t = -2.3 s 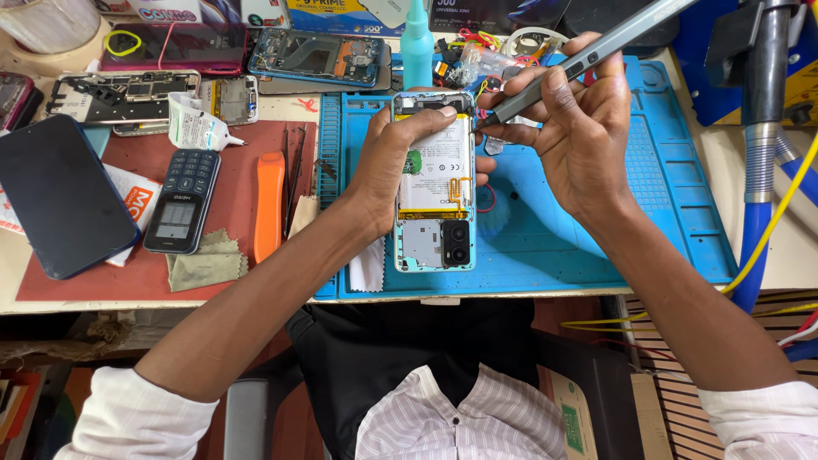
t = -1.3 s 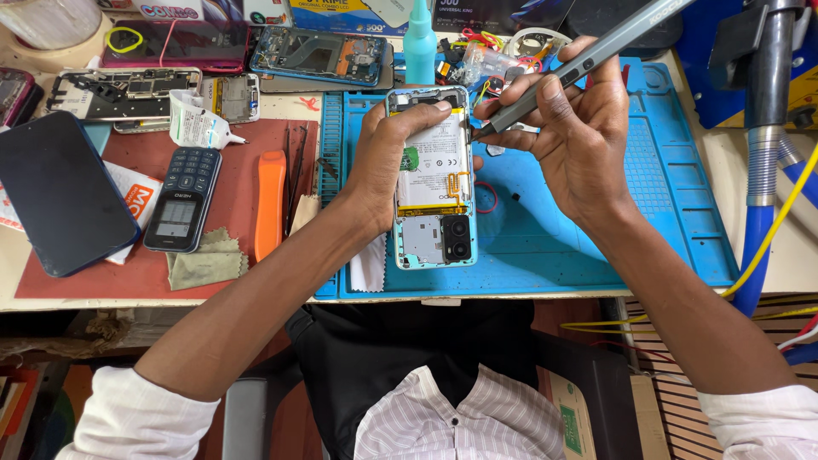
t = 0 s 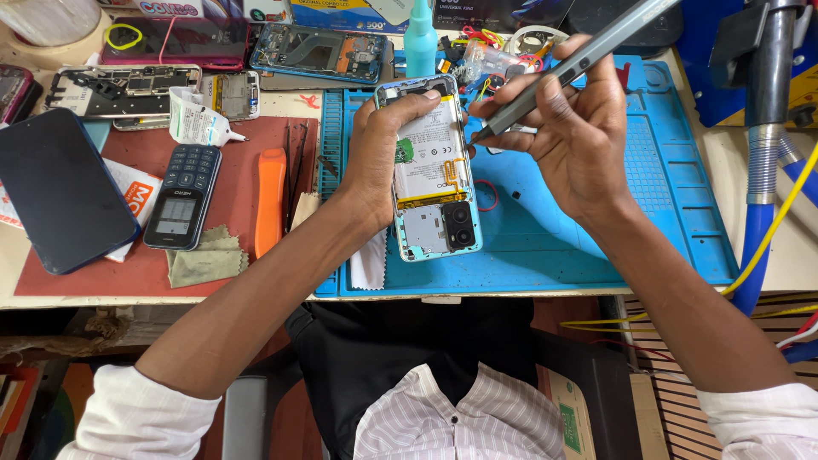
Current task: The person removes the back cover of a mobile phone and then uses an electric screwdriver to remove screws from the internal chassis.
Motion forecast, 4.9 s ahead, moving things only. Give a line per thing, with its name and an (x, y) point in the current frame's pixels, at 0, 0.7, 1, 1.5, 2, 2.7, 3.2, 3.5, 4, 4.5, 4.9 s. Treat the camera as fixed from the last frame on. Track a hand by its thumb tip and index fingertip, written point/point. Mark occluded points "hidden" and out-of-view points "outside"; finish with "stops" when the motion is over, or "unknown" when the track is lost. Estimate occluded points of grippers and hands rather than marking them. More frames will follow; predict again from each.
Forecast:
opened light-blue smartphone with exposed battery: (429, 167) (427, 162) (419, 151) (354, 163) (342, 163) stops
grey electric screwdriver pen: (575, 65) (511, 108) (493, 120) (492, 103) (513, 95) (581, 55) (593, 54) (597, 53) (599, 53) (585, 59) (580, 61)
grey phone back cover: hidden hidden (431, 182) (431, 182) (431, 182) (436, 181) (449, 155) (449, 152) (451, 154) (445, 167) (440, 174)
left hand: (431, 98)/(450, 105) (422, 85)/(448, 93) (408, 77)/(438, 78) (393, 89)/(356, 88) (481, 180)/(411, 97) (473, 166)/(458, 94) (470, 142)/(450, 84) (452, 136)/(451, 74) (439, 100)/(456, 79) (452, 116)/(458, 95) (449, 101)/(458, 111)
right hand: (552, 78)/(561, 50) (523, 140)/(536, 116) (515, 156)/(532, 123) (507, 124)/(509, 122) (542, 104)/(500, 94) (571, 63)/(582, 32) (567, 65)/(573, 47) (568, 62)/(575, 44) (568, 63)/(574, 48) (558, 68)/(563, 51) (553, 72)/(559, 56)

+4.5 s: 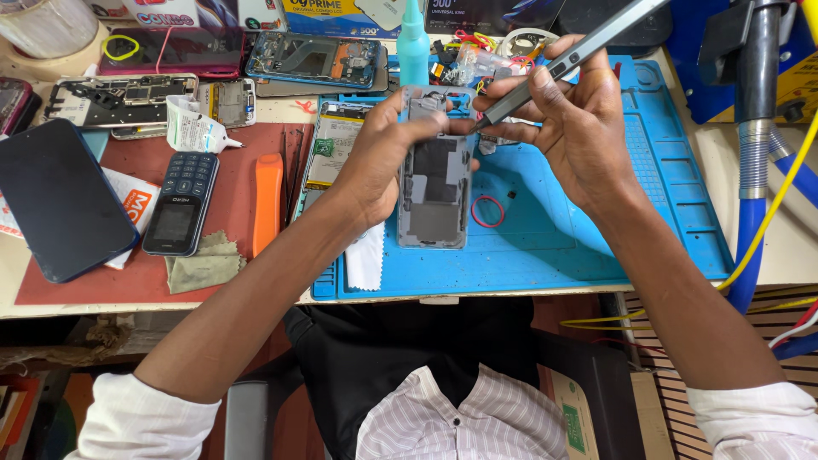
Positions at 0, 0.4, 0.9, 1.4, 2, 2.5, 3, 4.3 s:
grey electric screwdriver pen: (573, 59) (568, 61) (565, 63) (603, 56) (593, 60) (589, 63) stops
grey phone back cover: (437, 167) (432, 175) (434, 177) (457, 184) (452, 186) stops
left hand: (443, 117)/(449, 97) (440, 102)/(449, 113) (439, 117)/(430, 97) (462, 126)/(465, 111) (458, 124)/(456, 119) (458, 124)/(458, 120) (458, 126)/(458, 122) (447, 111)/(462, 123)
right hand: (546, 68)/(551, 51) (542, 72)/(547, 57) (540, 75)/(546, 60) (552, 71)/(569, 61) (540, 75)/(561, 69) (537, 74)/(559, 70) (535, 75)/(558, 69) (535, 74)/(556, 62)

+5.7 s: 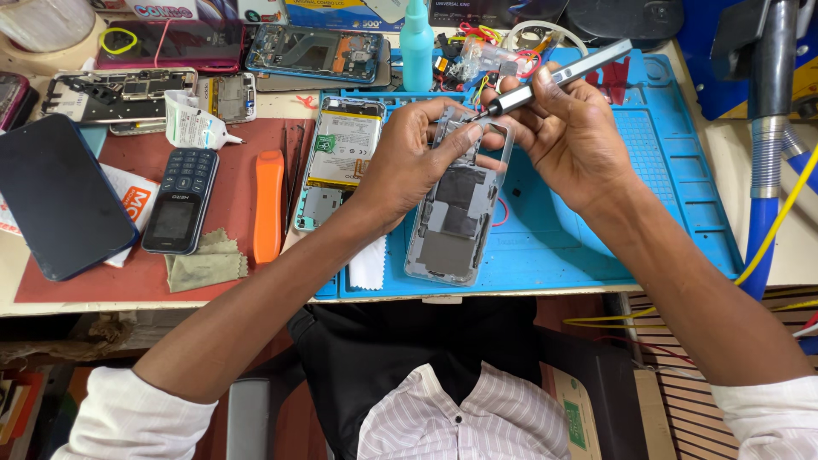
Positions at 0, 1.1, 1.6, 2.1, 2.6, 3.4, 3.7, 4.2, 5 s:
grey electric screwdriver pen: (559, 78) (544, 84) (564, 75) (575, 66) (590, 55) (577, 67) (571, 70) (578, 67) (602, 50)
grey phone back cover: (459, 198) (460, 195) (461, 196) (429, 207) stops
left hand: (482, 127)/(491, 125) (485, 128)/(490, 126) (486, 137)/(489, 123) (477, 127)/(474, 107) (466, 123)/(461, 126) (471, 140)/(459, 144) (470, 135)/(445, 143) (471, 136)/(444, 144) (437, 99)/(441, 111)
right hand: (544, 69)/(517, 80) (538, 77)/(511, 84) (559, 55)/(532, 72) (549, 62)/(547, 60) (528, 82)/(564, 44) (535, 65)/(514, 90) (529, 72)/(506, 94) (529, 75)/(517, 91) (553, 57)/(550, 78)

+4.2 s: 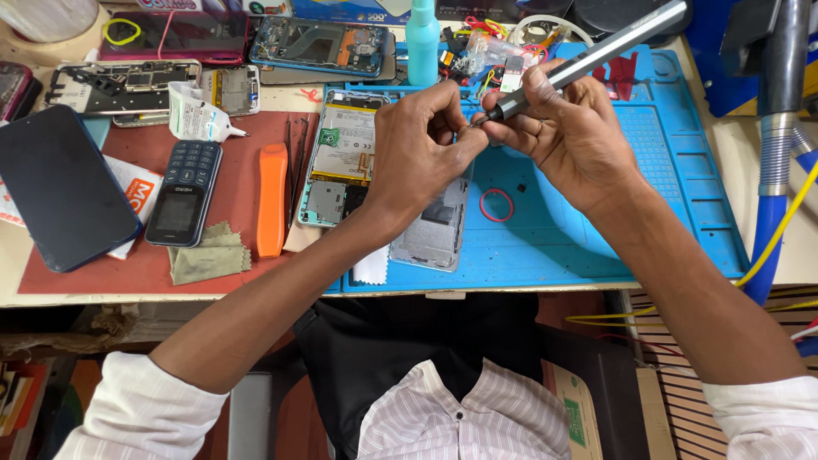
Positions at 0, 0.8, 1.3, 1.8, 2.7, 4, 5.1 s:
grey electric screwdriver pen: (585, 61) (610, 45) (582, 52) (566, 59) (546, 63) (555, 51) (633, 37)
grey phone back cover: (433, 204) (433, 204) (433, 204) (433, 204) (429, 206) (446, 190) (476, 170)
left hand: (477, 131)/(449, 139) (442, 93)/(446, 106) (446, 80)/(447, 62) (472, 149)/(466, 128) (467, 194)/(452, 105) (451, 139)/(469, 95) (449, 113)/(445, 81)
right hand: (536, 69)/(524, 86) (560, 51)/(557, 73) (529, 79)/(515, 78) (502, 108)/(520, 78) (503, 110)/(514, 73) (509, 102)/(525, 51) (572, 46)/(584, 29)

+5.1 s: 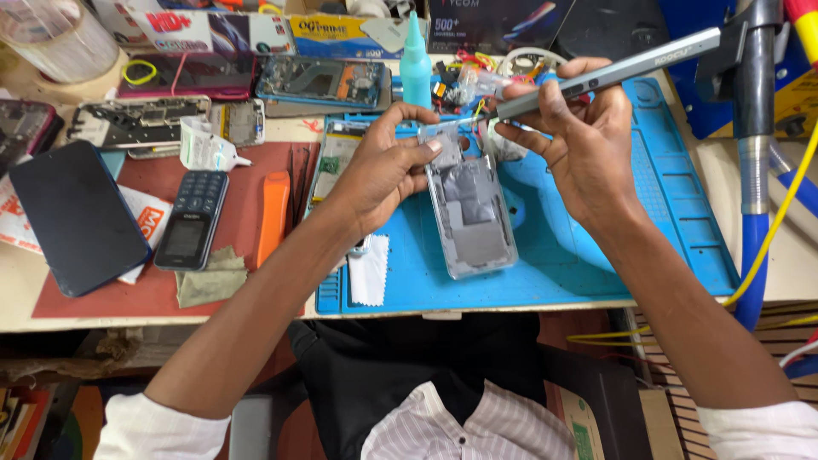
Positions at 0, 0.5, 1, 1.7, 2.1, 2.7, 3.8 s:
grey electric screwdriver pen: (606, 75) (575, 80) (588, 78) (587, 82) (586, 83) (581, 86) (593, 80)
grey phone back cover: (468, 197) (450, 162) (440, 165) (437, 167) (437, 168) (436, 167) (430, 162)
left hand: (442, 144)/(438, 115) (459, 157)/(455, 117) (453, 158)/(453, 118) (456, 163)/(448, 120) (456, 164)/(448, 119) (456, 163)/(449, 120) (452, 154)/(449, 120)
right hand: (551, 84)/(562, 68) (541, 92)/(541, 77) (538, 92)/(550, 80) (530, 101)/(548, 88) (528, 102)/(548, 87) (523, 104)/(537, 88) (548, 86)/(557, 75)

